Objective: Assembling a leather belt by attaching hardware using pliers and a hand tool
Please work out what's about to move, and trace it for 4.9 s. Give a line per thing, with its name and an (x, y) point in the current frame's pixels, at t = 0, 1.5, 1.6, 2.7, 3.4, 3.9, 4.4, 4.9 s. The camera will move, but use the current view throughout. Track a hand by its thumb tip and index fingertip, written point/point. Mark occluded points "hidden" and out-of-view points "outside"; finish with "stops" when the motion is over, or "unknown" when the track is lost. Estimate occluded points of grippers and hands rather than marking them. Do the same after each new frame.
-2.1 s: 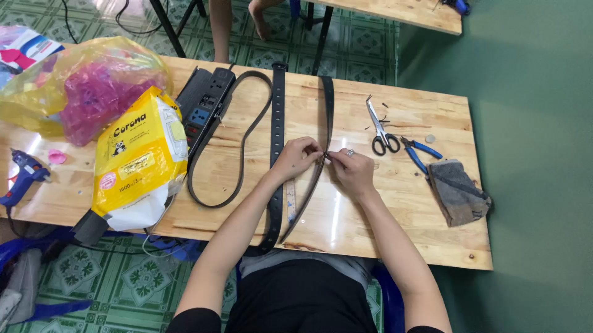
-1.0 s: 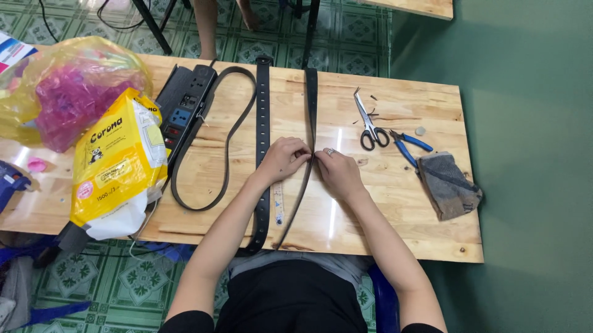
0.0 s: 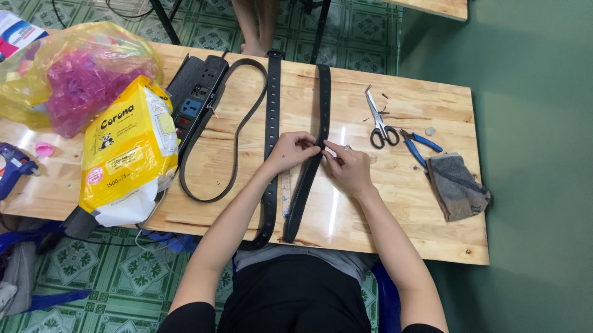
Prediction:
black leather belt strap: (320, 151) (308, 146) (309, 146) (309, 158) (311, 153) (312, 153) (305, 145) (307, 143)
green-handled screwdriver: hidden (337, 143) (336, 146) hidden (342, 156) (342, 156) (339, 150) (339, 148)
left hand: (320, 150)/(318, 142) (308, 133)/(306, 136) (310, 135)/(307, 137) (311, 142)/(300, 147) (315, 141)/(310, 144) (315, 140)/(309, 144) (303, 129)/(305, 129) (315, 139)/(313, 129)
right hand: (326, 154)/(323, 144) (335, 148)/(333, 125) (334, 148)/(330, 132) (305, 110)/(359, 69) (272, 327)/(281, 329) (279, 319)/(353, 323) (336, 154)/(338, 142) (331, 148)/(331, 143)

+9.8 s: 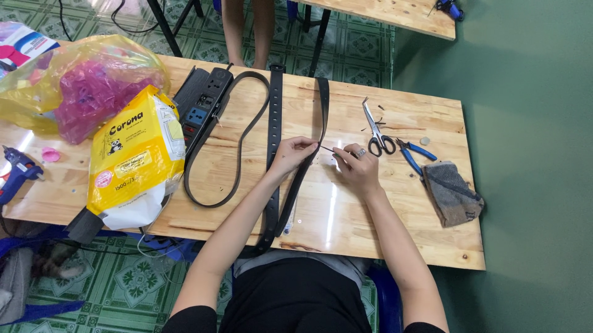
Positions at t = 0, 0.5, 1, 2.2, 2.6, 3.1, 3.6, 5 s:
black leather belt strap: (313, 155) (313, 156) (311, 159) (301, 175) (303, 169) (315, 158) (318, 159) (319, 155)
green-handled screwdriver: (338, 155) (338, 155) (335, 159) (325, 167) (324, 163) (336, 150) (333, 155) hidden
left hand: (317, 145)/(315, 140) (317, 145)/(315, 141) (311, 154)/(313, 147) (305, 191)/(296, 168) (306, 168)/(306, 158) (317, 146)/(316, 138) (318, 152)/(318, 145) (319, 149)/(321, 144)
right hand: (336, 151)/(335, 151) (336, 153)/(335, 151) (331, 158)/(330, 154) (321, 167)/(319, 167) (323, 163)/(321, 163) (334, 150)/(330, 147) (330, 154)/(330, 154) (328, 148)/(326, 149)

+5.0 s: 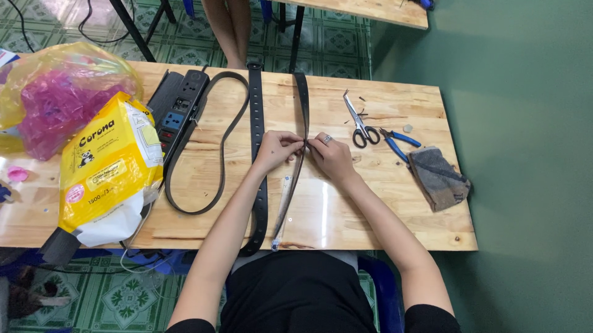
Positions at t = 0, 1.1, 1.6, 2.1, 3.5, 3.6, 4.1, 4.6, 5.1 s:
left hand: (302, 145)/(304, 140) (300, 143)/(302, 137) (300, 136)/(301, 134) (300, 134)/(302, 134) (296, 131)/(296, 135) (297, 130)/(297, 135) (298, 132)/(299, 135) (303, 137)/(302, 138) (306, 141)/(303, 138)
right hand: (311, 143)/(309, 144) (307, 145)/(308, 143) (305, 151)/(306, 138) (300, 163)/(303, 137) (310, 146)/(307, 143) (310, 147)/(310, 144) stops

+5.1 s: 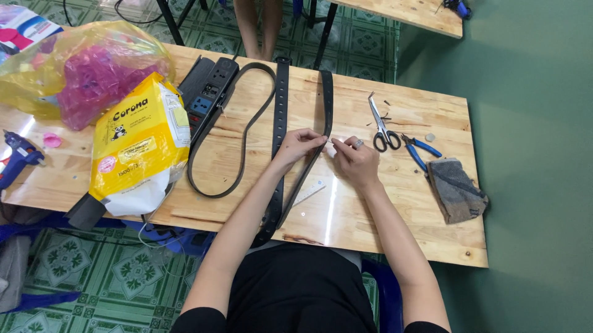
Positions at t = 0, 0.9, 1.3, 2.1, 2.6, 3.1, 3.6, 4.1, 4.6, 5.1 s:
left hand: (328, 139)/(325, 136) (326, 146)/(325, 143) (326, 147)/(327, 138) (325, 145)/(325, 139) (325, 147)/(326, 140) (325, 150)/(326, 144) (329, 149)/(330, 141) (330, 156)/(327, 142) (327, 151)/(328, 140) (323, 140)/(325, 133)
right hand: (337, 144)/(332, 142) (335, 150)/(333, 148) (338, 149)/(335, 146) (340, 142)/(339, 146) (340, 144)/(338, 146) (332, 150)/(329, 150) (334, 149)/(337, 153) (333, 148)/(342, 155) (330, 152)/(333, 149) (335, 149)/(337, 132)

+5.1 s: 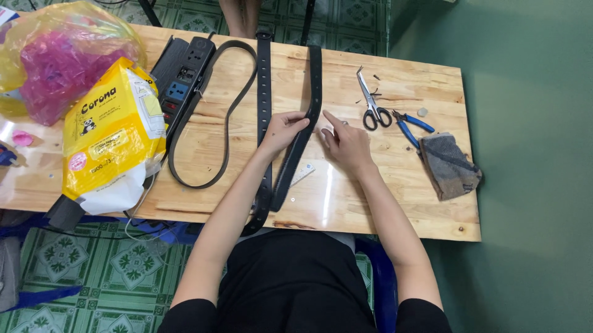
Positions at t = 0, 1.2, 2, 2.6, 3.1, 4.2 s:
blue-handled pliers: (410, 125) (410, 125) (408, 115) (323, 134) (325, 135) (328, 135)
left hand: (310, 121)/(312, 114) (303, 113)/(311, 118) (304, 110)/(308, 117) (308, 115)/(311, 122) stops
right hand: (323, 131)/(324, 112) (325, 129)/(326, 126) (403, 117)/(414, 120) (316, 134)/(321, 115) stops

